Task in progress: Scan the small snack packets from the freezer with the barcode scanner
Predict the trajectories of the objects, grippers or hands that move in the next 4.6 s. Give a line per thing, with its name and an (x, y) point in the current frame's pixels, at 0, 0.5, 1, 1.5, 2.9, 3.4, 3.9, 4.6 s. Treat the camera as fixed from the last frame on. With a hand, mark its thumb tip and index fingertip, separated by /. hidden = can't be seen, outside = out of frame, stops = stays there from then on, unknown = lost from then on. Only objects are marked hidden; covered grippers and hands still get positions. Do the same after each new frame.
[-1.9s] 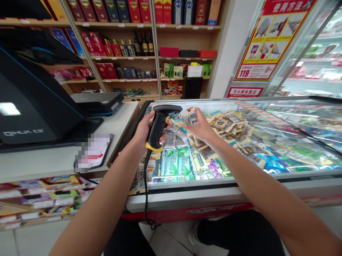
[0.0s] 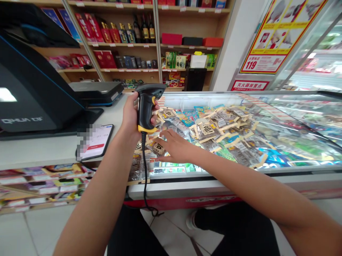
black and yellow barcode scanner: (146, 106) (151, 108) (166, 118) (168, 120) (150, 107) (155, 110) (167, 124) (166, 121)
small tan-edged snack packet: (159, 146) (175, 126) (195, 110) (198, 104) hidden hidden hidden hidden
small tan-edged snack packet: hidden hidden hidden hidden (147, 166) (168, 134) (195, 109) (199, 105)
left hand: (136, 90)/(158, 97) (143, 93)/(162, 100) (166, 101)/(179, 114) (166, 103)/(179, 118) (139, 88)/(162, 100) (145, 91)/(165, 101) (170, 106)/(178, 120) (170, 105)/(178, 119)
right hand: (155, 160)/(152, 140) (175, 119)/(169, 123) (198, 103)/(191, 105) (200, 104)/(199, 97) (143, 175)/(146, 154) (169, 138)/(169, 128) (194, 105)/(194, 104) (199, 104)/(197, 102)

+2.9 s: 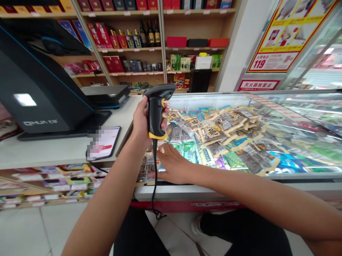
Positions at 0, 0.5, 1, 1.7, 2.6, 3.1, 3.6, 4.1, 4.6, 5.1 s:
black and yellow barcode scanner: (156, 110) (160, 112) (173, 126) (172, 123) (137, 107) (139, 107) (140, 107) (144, 109) (156, 115) (170, 123)
small tan-edged snack packet: (152, 168) (173, 136) (201, 111) (205, 106) hidden hidden hidden hidden hidden hidden
small tan-edged snack packet: hidden hidden hidden hidden hidden hidden hidden hidden (172, 116) (196, 108)
left hand: (146, 91)/(168, 102) (151, 94)/(170, 103) (175, 108)/(184, 122) (175, 107)/(183, 121) (120, 92)/(137, 96) (121, 93)/(139, 100) (121, 93)/(141, 99) (128, 93)/(148, 101) (148, 102)/(162, 111) (167, 107)/(177, 121)
right hand: (149, 176)/(152, 155) (174, 140)/(174, 130) (200, 107)/(200, 106) (204, 105)/(203, 103) (169, 129)/(176, 118) (197, 129)/(198, 119) (202, 136)/(202, 127) (195, 134)/(200, 118) (175, 120)/(175, 121) (198, 104)/(192, 108)

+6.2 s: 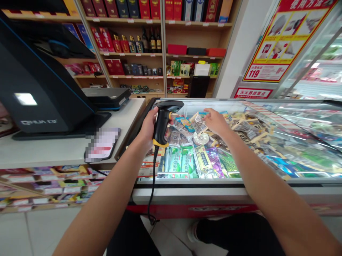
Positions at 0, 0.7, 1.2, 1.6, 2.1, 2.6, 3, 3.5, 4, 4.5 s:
black and yellow barcode scanner: (162, 121) (147, 113) (148, 115) (149, 114) (155, 119) (162, 123) (153, 115) (152, 116) (154, 118) (165, 125)
small tan-edged snack packet: hidden hidden (164, 132) (171, 132) (182, 114) (187, 112) hidden hidden hidden hidden
small tan-edged snack packet: hidden hidden hidden hidden hidden hidden hidden (165, 133) (174, 130) (192, 117)
left hand: (157, 105)/(171, 115) (133, 97)/(153, 104) (135, 103)/(154, 107) (136, 101)/(154, 108) unknown
right hand: (204, 115)/(202, 112) (173, 131)/(178, 122) (161, 135)/(159, 128) (169, 139)/(171, 132) (187, 109)/(183, 111) (189, 107)/(184, 111) (190, 122)/(196, 117) (160, 139)/(164, 129) (172, 133)/(172, 127) (198, 113)/(200, 119)

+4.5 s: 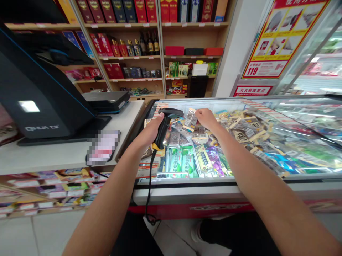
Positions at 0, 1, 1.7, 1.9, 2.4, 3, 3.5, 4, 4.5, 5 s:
black and yellow barcode scanner: (164, 127) (161, 123) (160, 123) (159, 124) (159, 123) (158, 123) (158, 122) (157, 121) (147, 116) (140, 114)
small tan-edged snack packet: (190, 117) (198, 128) hidden hidden hidden hidden hidden hidden hidden hidden
small tan-edged snack packet: hidden hidden (176, 130) (180, 125) (183, 117) (187, 115) (188, 115) (197, 128) hidden hidden
small tan-edged snack packet: hidden hidden hidden hidden hidden hidden hidden hidden (142, 152) (159, 150)
left hand: (165, 111)/(170, 127) (157, 106)/(167, 122) (156, 105)/(167, 119) (154, 108)/(167, 120) (155, 106)/(167, 120) (154, 105)/(165, 119) (154, 105)/(166, 118) (151, 105)/(164, 118) (136, 98)/(154, 109) (127, 96)/(147, 107)
right hand: (196, 113)/(198, 119) (195, 112)/(198, 110) (173, 130)/(182, 128) (177, 124)/(183, 121) (182, 116)/(185, 114) (186, 113)/(188, 113) (186, 113)/(188, 112) (194, 108)/(198, 107) (163, 132)/(163, 124) (157, 163)/(156, 154)

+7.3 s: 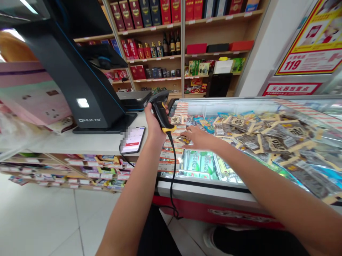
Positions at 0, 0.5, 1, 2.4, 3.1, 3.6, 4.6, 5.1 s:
black and yellow barcode scanner: (161, 110) (179, 119) (188, 128) (163, 113) (183, 103) (202, 121) (198, 116) (197, 115)
small tan-edged snack packet: (184, 139) (204, 116) (217, 110) hidden hidden hidden hidden hidden
small tan-edged snack packet: (178, 119) hidden hidden (176, 124) (211, 116) (238, 98) (241, 118) (245, 119)
small tan-edged snack packet: hidden hidden hidden hidden (197, 142) (197, 142) (197, 142) (204, 140)
left hand: (149, 98)/(165, 106) (175, 103)/(183, 115) (192, 115)/(197, 122) (152, 102)/(167, 108) (176, 86)/(189, 100) (206, 105)/(212, 122) (197, 97)/(208, 113) (196, 95)/(207, 111)
right hand: (181, 149)/(179, 136) (211, 103)/(211, 120) (224, 97)/(224, 112) (174, 130)/(177, 122) (208, 114)/(206, 112) (237, 96)/(233, 100) (231, 121)/(237, 111) (199, 148)/(199, 137)

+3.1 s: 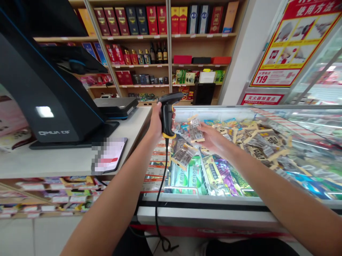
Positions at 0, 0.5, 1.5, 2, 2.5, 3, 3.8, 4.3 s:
black and yellow barcode scanner: (167, 114) (188, 134) (183, 129) (182, 127) (186, 130) (188, 131) (198, 133) (223, 123)
small tan-edged snack packet: (196, 130) (221, 112) (225, 130) (229, 133) hidden hidden hidden hidden
small tan-edged snack packet: (183, 155) (183, 155) (183, 155) (191, 151) (212, 119) (213, 118) hidden hidden
left hand: (159, 97)/(174, 111) (190, 118)/(198, 135) (181, 109)/(193, 126) (179, 107)/(192, 123) (182, 111)/(195, 126) (185, 112)/(196, 127) (203, 132)/(203, 129) (200, 155)/(184, 151)
right hand: (194, 125)/(192, 123) (220, 109)/(217, 111) (216, 131)/(221, 121) (186, 161)/(186, 148) (205, 124)/(210, 122) (207, 123)/(211, 121) (199, 132)/(190, 128) (219, 114)/(217, 118)

